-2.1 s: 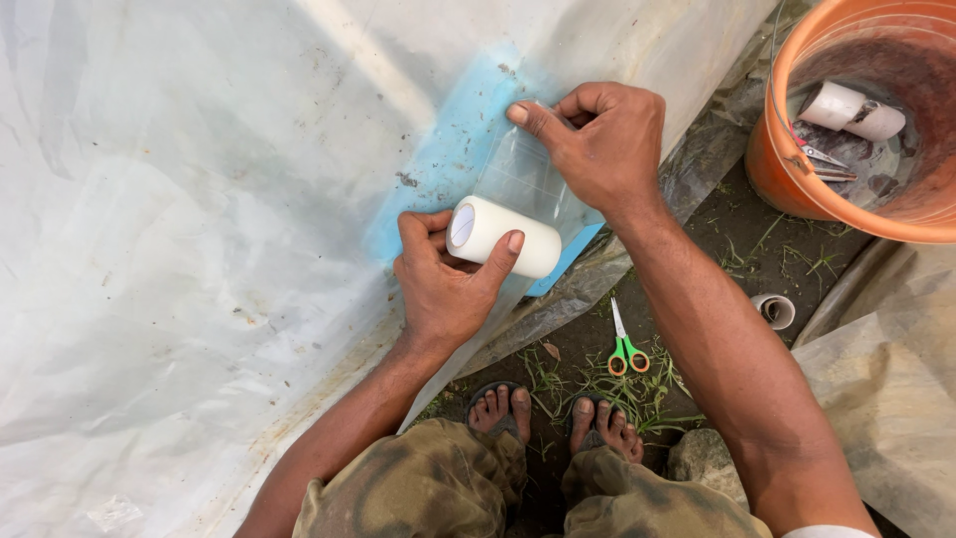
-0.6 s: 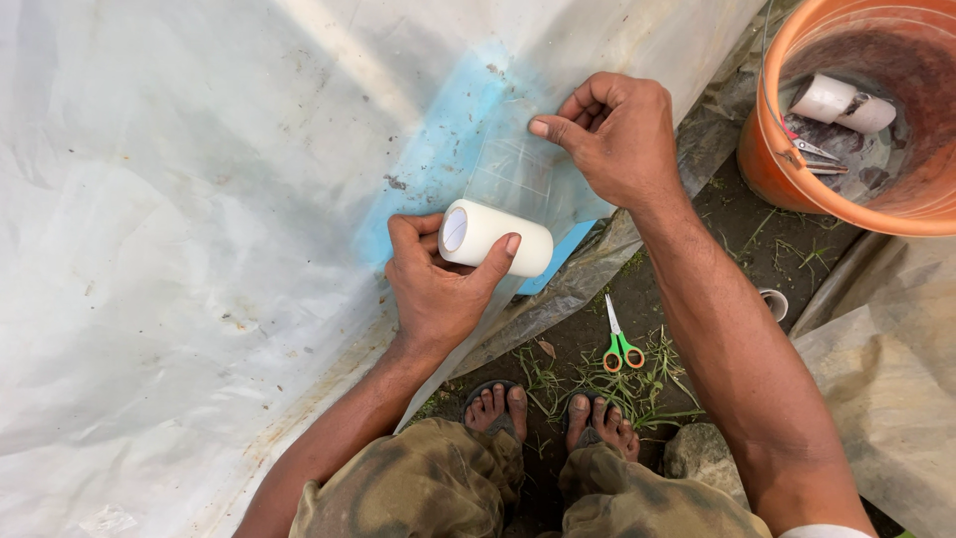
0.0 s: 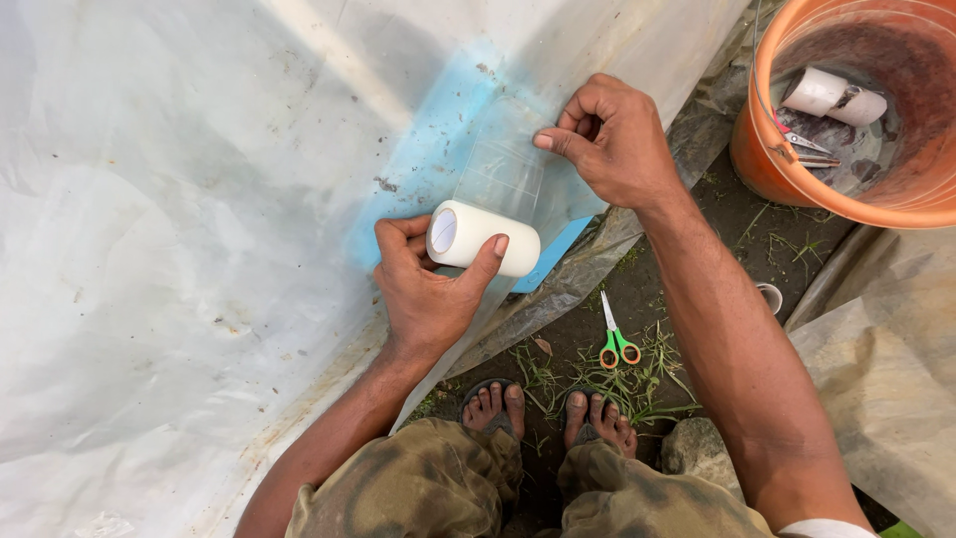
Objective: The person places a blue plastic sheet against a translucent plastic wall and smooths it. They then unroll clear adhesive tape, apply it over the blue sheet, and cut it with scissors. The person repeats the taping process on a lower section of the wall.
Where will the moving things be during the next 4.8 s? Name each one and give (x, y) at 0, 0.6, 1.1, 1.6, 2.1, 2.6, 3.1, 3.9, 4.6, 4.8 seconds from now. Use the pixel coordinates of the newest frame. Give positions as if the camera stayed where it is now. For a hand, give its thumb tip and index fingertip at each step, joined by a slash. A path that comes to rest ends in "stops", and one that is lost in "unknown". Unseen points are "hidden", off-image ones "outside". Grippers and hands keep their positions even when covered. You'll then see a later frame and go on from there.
roll of clear tape: (484, 239) (489, 241) (492, 240) (498, 234) (494, 239) (494, 240) (490, 235) (502, 231) (503, 237) (503, 239)
left hand: (496, 240)/(434, 221) (507, 245)/(437, 223) (509, 243)/(439, 222) (510, 239)/(444, 215) (510, 243)/(442, 218) (510, 244)/(441, 220) (514, 244)/(440, 222) (506, 258)/(485, 238) (515, 282)/(495, 249) (515, 287)/(491, 251)
right hand: (539, 139)/(568, 142) (532, 143)/(566, 138) (558, 144)/(592, 115) (629, 161)/(623, 153) (616, 148)/(631, 159) (621, 143)/(652, 150) (532, 128)/(527, 141) (488, 153)/(519, 123) (492, 142)/(519, 134) (491, 144)/(517, 136)

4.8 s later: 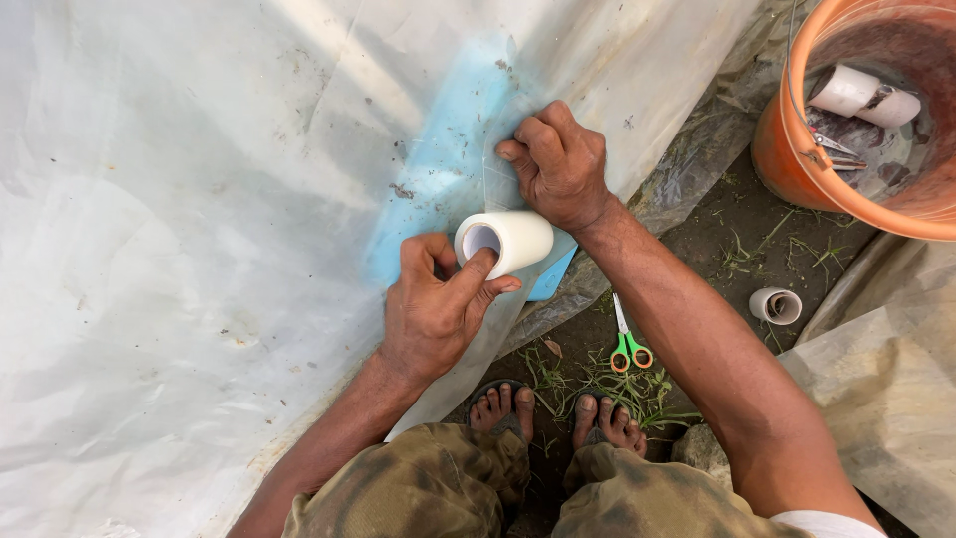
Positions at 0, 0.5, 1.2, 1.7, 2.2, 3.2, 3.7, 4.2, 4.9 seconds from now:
roll of clear tape: (505, 242) (511, 257) (517, 270) (508, 267) (503, 262) (490, 262) (483, 260) stops
left hand: (515, 290)/(492, 254) (517, 300)/(479, 287) (513, 310)/(486, 287) (510, 305)/(492, 279) (506, 298)/(488, 275) (493, 292)/(473, 275) (485, 290)/(465, 277) (484, 286)/(462, 270) (485, 289)/(460, 266)
right hand: (495, 145)/(521, 138) (494, 151)/(521, 140) (503, 144)/(529, 135) (494, 161)/(526, 136) (493, 148)/(531, 147) (504, 192)/(536, 153) (500, 203)/(528, 153) (509, 194)/(528, 154) (499, 203)/(528, 170)

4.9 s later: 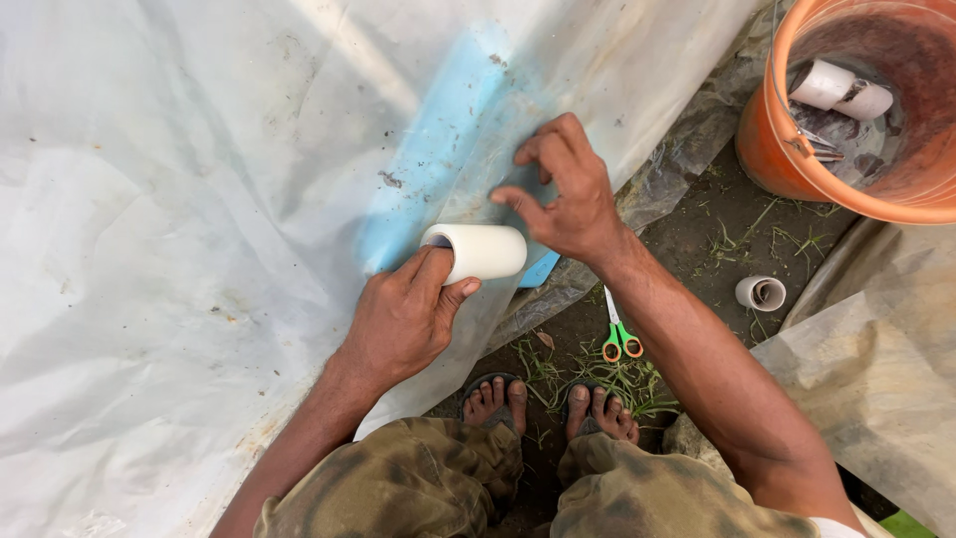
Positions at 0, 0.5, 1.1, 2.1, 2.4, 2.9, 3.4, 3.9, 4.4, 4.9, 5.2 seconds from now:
roll of clear tape: (475, 253) (476, 254) (472, 256) (473, 255) (473, 252) (459, 282) stops
left hand: (477, 283)/(453, 259) (477, 285)/(455, 267) (475, 288)/(453, 272) (475, 293)/(455, 266) (479, 290)/(450, 276) (472, 309)/(442, 295) (477, 310)/(447, 292) (478, 309)/(450, 295) stops
right hand: (492, 195)/(521, 162) (478, 196)/(499, 184) (460, 196)/(496, 189) (479, 210)/(498, 193) (480, 208)/(498, 192) (481, 210)/(496, 192) (482, 215)/(493, 192) (471, 217)/(492, 195) (461, 206)/(505, 201) (451, 206)/(504, 197) (451, 207)/(509, 196)

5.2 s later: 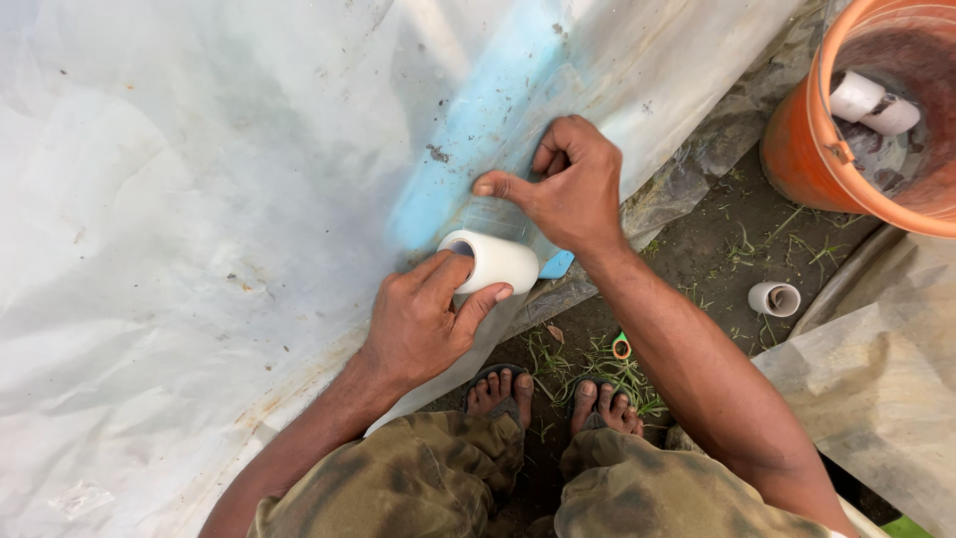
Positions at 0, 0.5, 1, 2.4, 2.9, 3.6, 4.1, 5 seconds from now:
roll of clear tape: (488, 262) (488, 257) (483, 256) (480, 256) (485, 251) (476, 274) stops
left hand: (507, 292)/(477, 278) (505, 283)/(474, 269) (499, 280)/(468, 265) (496, 282)/(466, 263) (501, 287)/(471, 265) (483, 299)/(455, 284) (479, 294)/(453, 281) (480, 292)/(452, 296)
right hand: (484, 184)/(545, 180) (487, 198)/(539, 167) (480, 207)/(537, 168) (527, 190)/(548, 180) (490, 203)/(524, 194) (489, 199)/(526, 193) (497, 211)/(523, 187) (474, 213)/(524, 185)

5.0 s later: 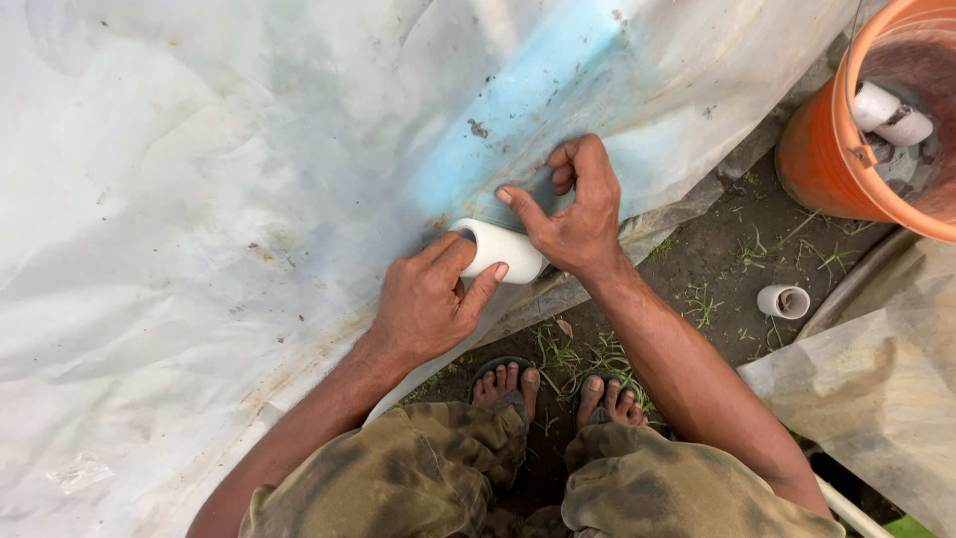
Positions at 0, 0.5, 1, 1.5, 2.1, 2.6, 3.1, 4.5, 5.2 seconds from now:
roll of clear tape: (497, 251) (493, 248) (501, 250) (522, 256) (532, 254) (531, 261) (527, 264) (510, 280) (514, 319)
green-handled scissors: hidden hidden hidden (635, 319) (664, 313) (609, 285) (588, 270) (565, 265) (596, 272)
left hand: (502, 270)/(472, 273) (497, 265)/(469, 258) (495, 264)/(471, 260) (502, 264)/(477, 257) (505, 267)/(489, 258) (499, 266)/(490, 255) (498, 270)/(485, 271) (499, 282)/(488, 281) (513, 315)/(503, 303)
right hand: (500, 191)/(552, 165) (521, 198)/(552, 166) (539, 207)/(576, 165) (638, 327)/(649, 312) (668, 343)/(664, 316) (623, 322)/(598, 293) (603, 304)/(573, 271) (584, 293)/(558, 261) (605, 286)/(580, 249)

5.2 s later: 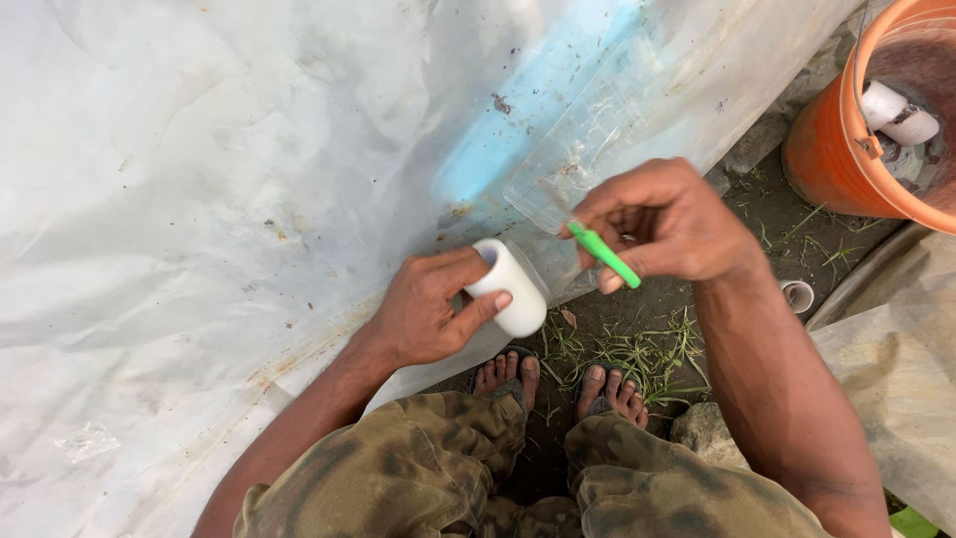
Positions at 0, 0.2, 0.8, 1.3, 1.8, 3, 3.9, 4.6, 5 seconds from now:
roll of clear tape: (506, 287) (532, 332) (640, 307) (740, 279) (727, 262) stops
green-handled scissors: (590, 242) (654, 253) (709, 292) (709, 292) (709, 292) (709, 292) (709, 292) hidden hidden
left hand: (506, 296)/(496, 286) (522, 347)/(512, 340) (611, 326)/(611, 322) (613, 335)/(625, 308) (590, 335)/(604, 317) (496, 175)/(540, 145) (478, 155)/(548, 84) (448, 176)/(441, 113) (443, 174)/(444, 123)
right hand: (598, 267)/(574, 230) (651, 265)/(656, 234) (632, 351)/(652, 289) (711, 294)/(750, 267) (695, 293)/(765, 244) (519, 241)/(512, 200) (512, 223)/(499, 189) (482, 183)/(510, 181) (463, 167)/(495, 169)

